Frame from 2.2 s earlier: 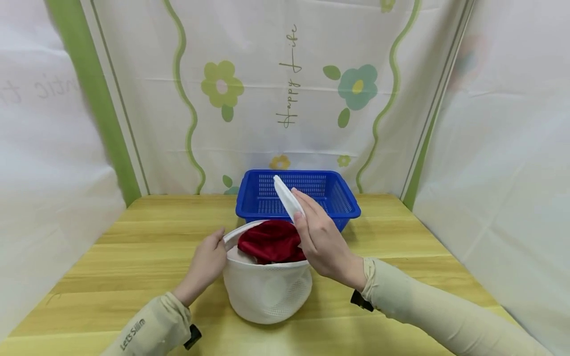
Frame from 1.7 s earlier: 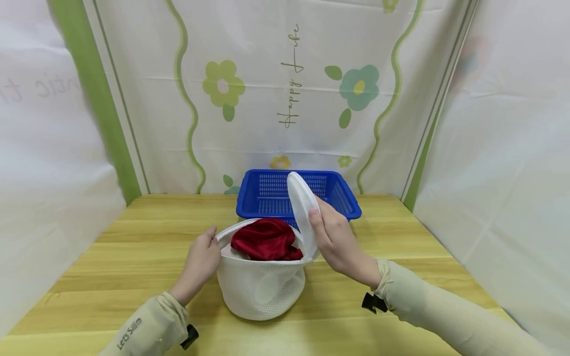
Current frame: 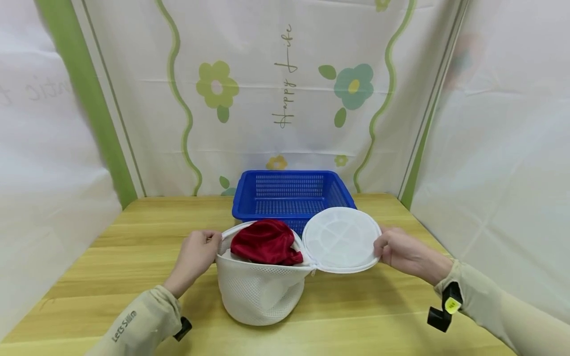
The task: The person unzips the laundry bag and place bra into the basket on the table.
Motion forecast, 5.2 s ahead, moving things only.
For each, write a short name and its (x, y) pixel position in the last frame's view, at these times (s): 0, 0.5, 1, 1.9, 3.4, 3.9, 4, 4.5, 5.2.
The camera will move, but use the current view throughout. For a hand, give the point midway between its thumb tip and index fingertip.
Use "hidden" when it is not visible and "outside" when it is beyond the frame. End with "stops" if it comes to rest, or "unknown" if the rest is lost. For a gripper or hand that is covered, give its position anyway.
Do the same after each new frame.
red satin bra: (265, 242) (265, 242) (265, 242) (265, 242) (265, 242) (265, 242) (265, 242) (277, 248) (278, 246)
left hand: (219, 241) (219, 237) (216, 235) (227, 228) (258, 230) (275, 245) (277, 249) (274, 251) (271, 252)
right hand: (372, 244) (380, 260) (380, 265) (352, 242) (305, 270) stops

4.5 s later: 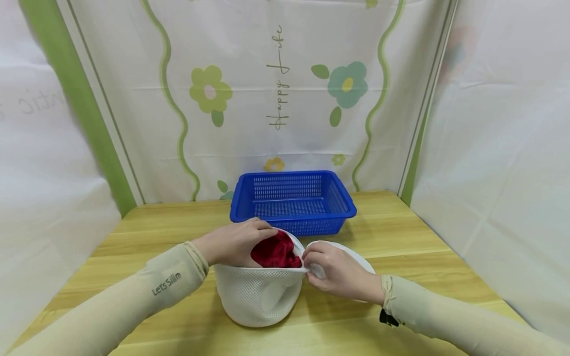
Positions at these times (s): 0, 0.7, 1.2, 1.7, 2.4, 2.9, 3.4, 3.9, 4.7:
red satin bra: (273, 250) (274, 248) (275, 249) (273, 250) (271, 248) (270, 245) (265, 234) (265, 218) (266, 202)
left hand: (273, 253) (270, 255) (266, 260) (263, 257) (262, 250) (264, 245) (264, 227) (257, 202) (252, 188)

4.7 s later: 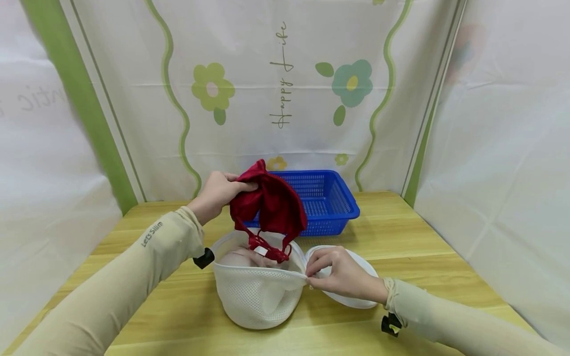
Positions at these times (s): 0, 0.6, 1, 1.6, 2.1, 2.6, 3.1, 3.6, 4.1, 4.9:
red satin bra: (269, 203) (268, 189) (263, 181) (260, 186) (266, 197) (270, 199) (271, 204) stops
left hand: (255, 187) (247, 174) (240, 169) (241, 178) (252, 191) (254, 189) (256, 184) (269, 188) (276, 195) (276, 234)

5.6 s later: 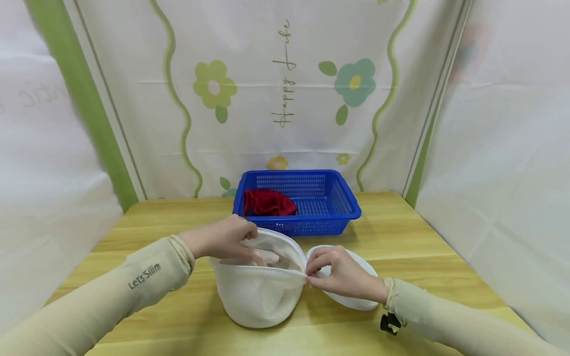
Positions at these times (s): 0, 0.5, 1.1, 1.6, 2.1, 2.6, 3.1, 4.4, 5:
pale pink bra: (256, 258) (258, 258) (255, 262) (255, 264) (256, 263) (260, 260) (262, 259) (262, 243) (266, 236)
left hand: (253, 257) (248, 263) (234, 270) (249, 277) (246, 274) (251, 273) (248, 268) (250, 242) (252, 232)

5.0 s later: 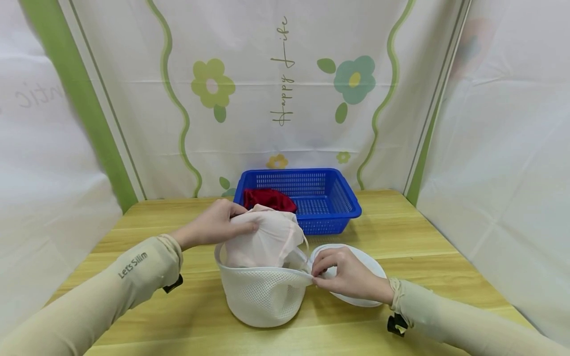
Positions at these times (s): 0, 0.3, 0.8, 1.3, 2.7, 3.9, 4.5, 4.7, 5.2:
pale pink bra: (265, 236) (266, 232) (268, 221) (268, 203) (273, 182) (279, 199) stops
left hand: (251, 232) (251, 226) (252, 215) (251, 200) (260, 181) (264, 202) (268, 210) (273, 211) (272, 194)

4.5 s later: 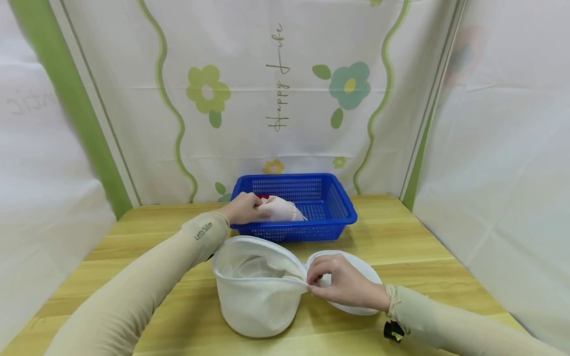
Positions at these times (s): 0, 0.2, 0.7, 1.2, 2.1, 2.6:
white mesh laundry bag: (265, 287) (266, 286) (266, 286) (266, 287) (271, 288) (279, 288)
left hand: (263, 216) (269, 217) (268, 199) (264, 195) (263, 213) (247, 221)
right hand: (310, 290) (309, 290) (310, 289) (310, 289) (317, 287) (325, 280)

